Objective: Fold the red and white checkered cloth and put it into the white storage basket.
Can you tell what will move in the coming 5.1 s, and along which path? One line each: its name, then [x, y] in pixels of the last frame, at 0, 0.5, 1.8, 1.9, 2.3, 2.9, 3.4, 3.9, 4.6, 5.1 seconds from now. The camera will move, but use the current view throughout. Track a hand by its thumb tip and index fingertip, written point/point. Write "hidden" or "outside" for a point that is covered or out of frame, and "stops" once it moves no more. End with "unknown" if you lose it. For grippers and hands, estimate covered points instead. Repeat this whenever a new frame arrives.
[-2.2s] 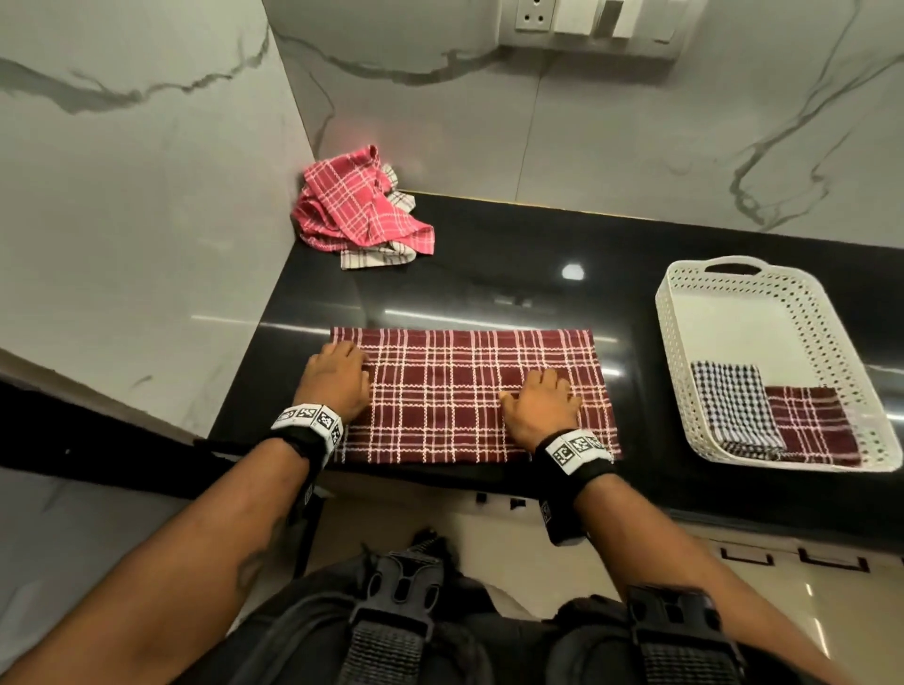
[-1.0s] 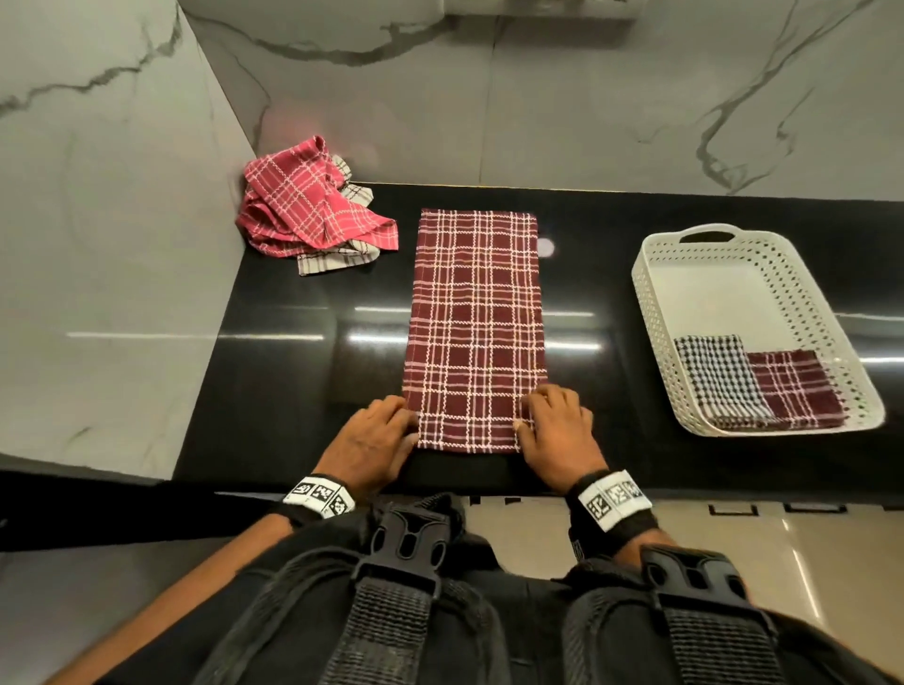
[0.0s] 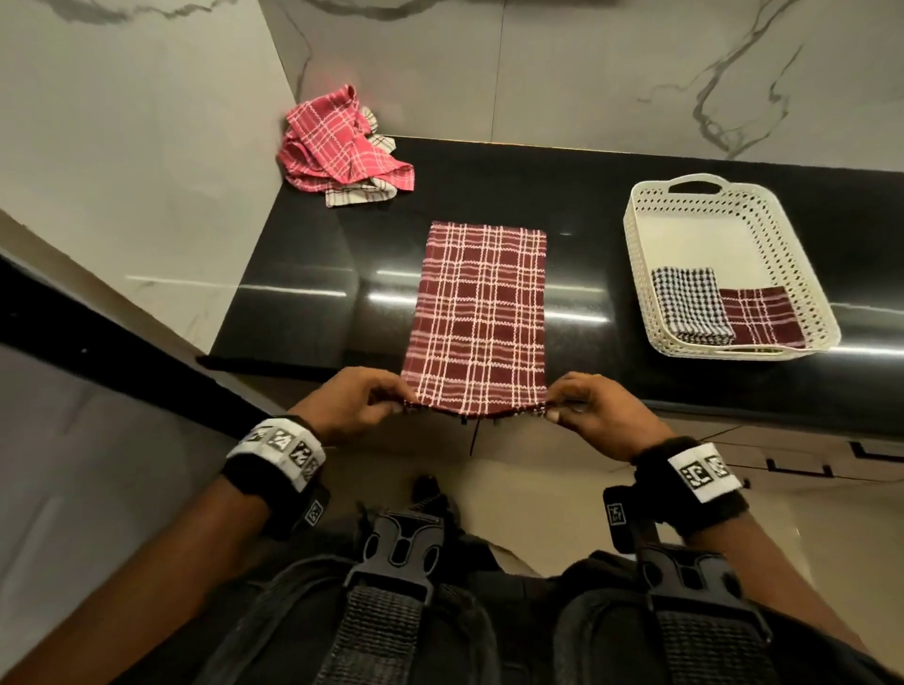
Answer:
dark red and white checkered cloth: [480, 319] [480, 304] [477, 294] [477, 295] [476, 292] [480, 293] [480, 331] [487, 317] stops
left hand: [397, 408]/[415, 401] [428, 249]/[435, 242] [463, 283]/[468, 254] [450, 283]/[450, 253] [471, 305]/[470, 272] [462, 331]/[458, 296] [417, 401]/[431, 341] [426, 313]/[417, 322] [428, 297]/[413, 304] [464, 335]/[444, 297]
right hand: [547, 416]/[541, 412] [550, 267]/[549, 270] [475, 289]/[495, 257] [497, 288]/[528, 260] [474, 306]/[488, 277] [477, 341]/[495, 305] [535, 409]/[521, 349] [549, 314]/[547, 331] [548, 301]/[553, 310] [489, 335]/[505, 295]

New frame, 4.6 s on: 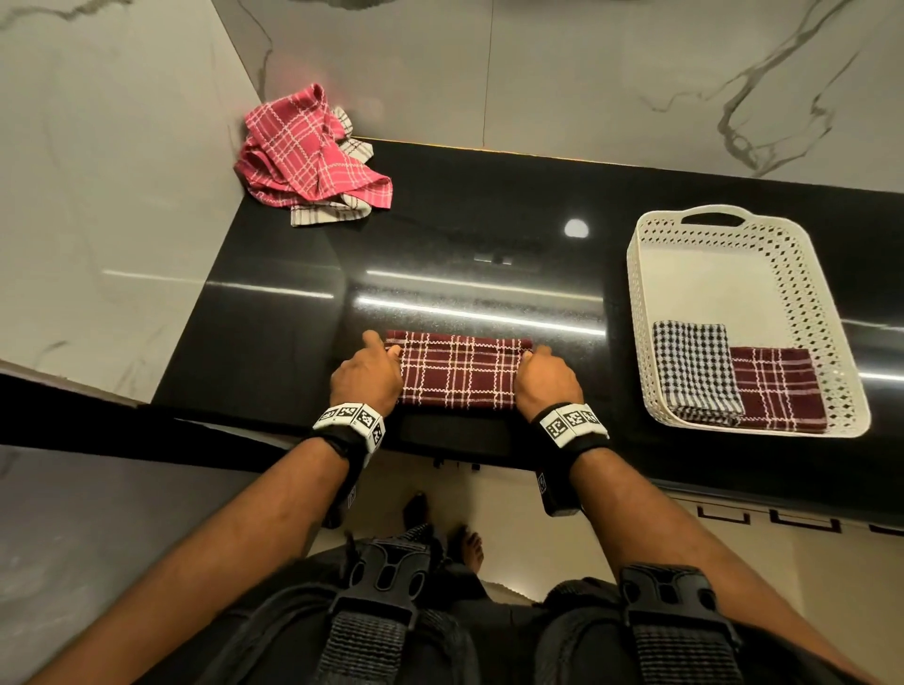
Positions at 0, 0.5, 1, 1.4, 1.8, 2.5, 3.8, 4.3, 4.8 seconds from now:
dark red and white checkered cloth: [459, 371] [454, 370] [460, 365] [451, 374] [448, 384] [458, 359] [458, 364] [520, 352] [788, 365]
left hand: [394, 346]/[378, 352] [434, 390]/[415, 342] [456, 413]/[461, 378] [425, 417]/[430, 373] [400, 457]/[423, 404] [423, 345]/[415, 343] [443, 371]/[435, 329] [531, 316]/[537, 309] [814, 331]/[804, 324]
right hand: [531, 354]/[537, 361] [461, 394]/[483, 343] [484, 379]/[498, 343] [452, 440]/[455, 415] [468, 465]/[452, 400] [476, 353]/[486, 363] [464, 378]/[482, 374] [546, 364]/[544, 361] [867, 383]/[867, 378]

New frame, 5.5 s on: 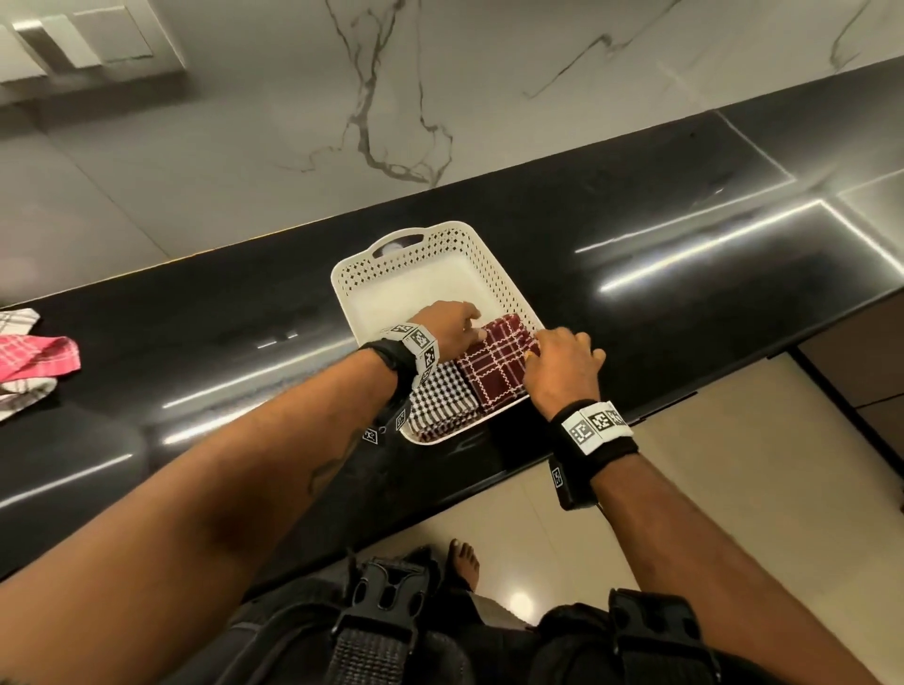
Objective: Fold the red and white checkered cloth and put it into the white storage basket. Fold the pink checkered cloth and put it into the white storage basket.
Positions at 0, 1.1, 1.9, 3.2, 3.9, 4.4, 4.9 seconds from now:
pink checkered cloth: [31, 357] [10, 337] outside [160, 356] [67, 349] [210, 474] [214, 498]
left hand: [484, 329]/[476, 314] outside outside outside outside outside outside
right hand: [532, 350]/[534, 343] [115, 548]/[105, 489] [59, 495]/[105, 439] [131, 286]/[112, 284] [156, 421]/[119, 404] [336, 574]/[318, 579] [304, 525]/[296, 531]

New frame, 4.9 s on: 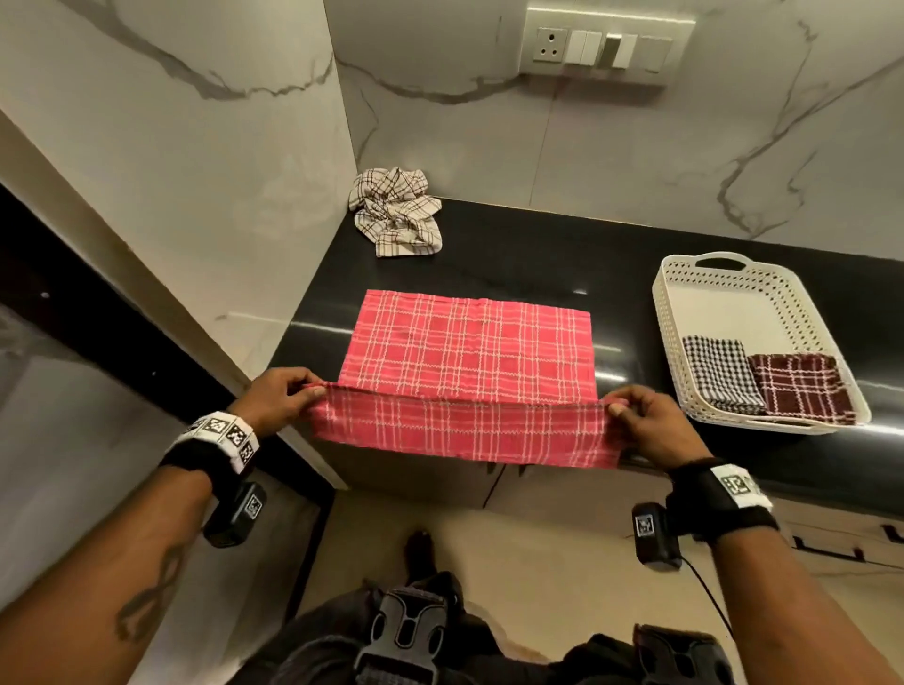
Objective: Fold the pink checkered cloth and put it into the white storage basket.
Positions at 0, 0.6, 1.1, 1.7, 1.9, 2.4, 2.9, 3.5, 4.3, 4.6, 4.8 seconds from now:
pink checkered cloth: [469, 379] [474, 350] [472, 350] [470, 347] [473, 346] [473, 345] [473, 336] [479, 345] [488, 323] [493, 317] [494, 313]
left hand: [325, 391]/[327, 393] [374, 282]/[373, 285] [378, 284]/[371, 283] [423, 325]/[417, 290] [397, 317]/[385, 285] [433, 346]/[432, 313] [473, 366]/[479, 338] [390, 364]/[386, 338] [430, 382]/[422, 387] [438, 397]/[450, 378] [421, 419]/[425, 389]
right hand: [612, 405]/[605, 406] [590, 310]/[588, 312] [591, 310]/[594, 311] [498, 331]/[531, 305] [538, 330]/[579, 313] [508, 348]/[538, 325] [464, 374]/[476, 344] [557, 387]/[577, 370] [480, 290]/[505, 275] [506, 306]/[516, 287] [505, 384]/[516, 374]

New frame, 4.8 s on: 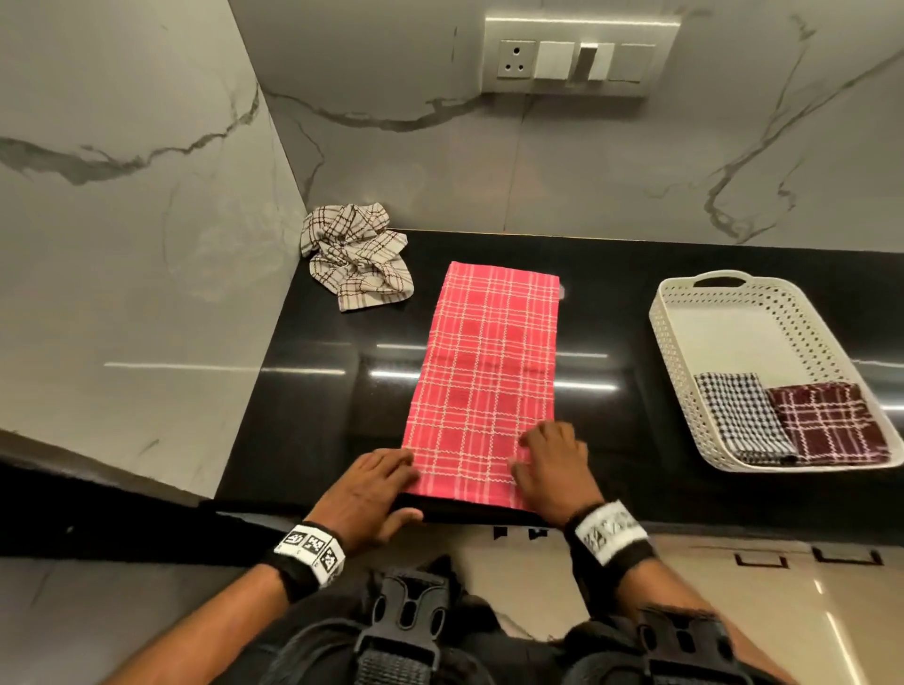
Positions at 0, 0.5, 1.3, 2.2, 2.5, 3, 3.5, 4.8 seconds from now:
pink checkered cloth: [487, 379] [499, 409] [513, 448] [498, 410] [498, 408] [495, 406] [497, 406] [513, 481]
left hand: [418, 519]/[418, 477] [418, 529]/[425, 522] [428, 412]/[441, 398] [442, 346]/[444, 348] [443, 341]/[441, 337] [460, 399]/[449, 358] [473, 431]/[461, 385] [432, 522]/[444, 508]
right hand: [511, 465]/[520, 448] [582, 545]/[568, 532] [606, 418]/[597, 410] [559, 351]/[552, 352] [562, 349]/[556, 346] [513, 407]/[546, 366] [521, 441]/[551, 395] [594, 537]/[574, 521]

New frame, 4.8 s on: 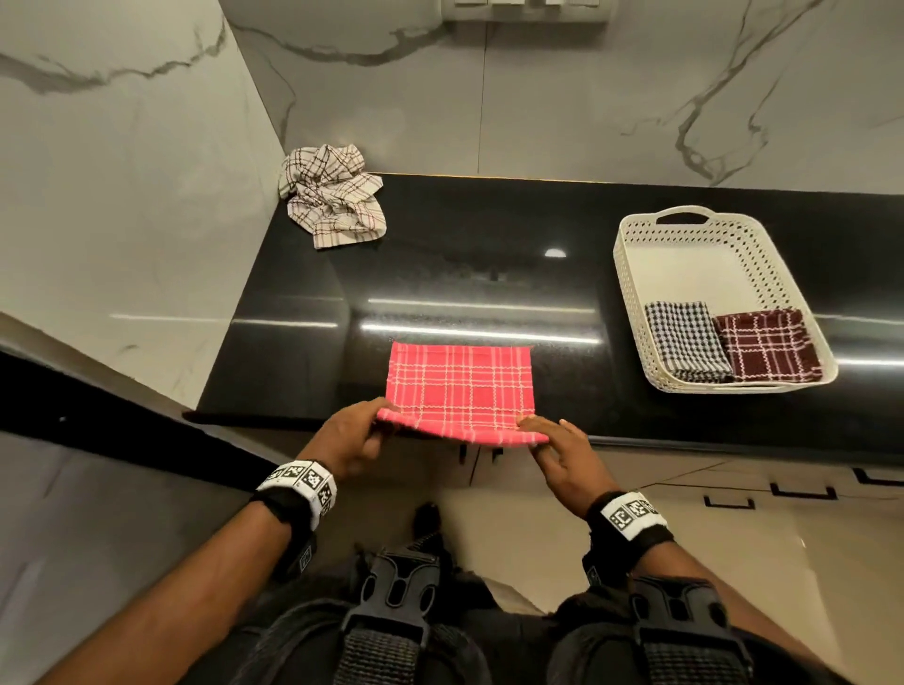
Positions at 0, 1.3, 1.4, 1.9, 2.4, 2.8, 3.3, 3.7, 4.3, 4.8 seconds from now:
pink checkered cloth: [460, 393] [461, 374] [460, 373] [463, 375] [456, 370] [464, 379] [466, 379] [470, 360] [468, 353] [466, 352]
left hand: [386, 428]/[398, 415] [403, 359]/[385, 361] [410, 359]/[386, 346] [435, 393]/[419, 351] [465, 425]/[466, 402] [419, 441]/[444, 384] [429, 440]/[446, 393] [443, 373]/[436, 376] [439, 347]/[431, 339] [459, 355]/[464, 320]
right hand: [531, 440]/[516, 428] [528, 365]/[537, 369] [530, 366]/[538, 360] [475, 407]/[507, 354] [491, 390]/[504, 351] [468, 465]/[478, 413] [486, 434]/[478, 386] [495, 378]/[489, 373] [495, 348]/[505, 360] [461, 357]/[481, 324]

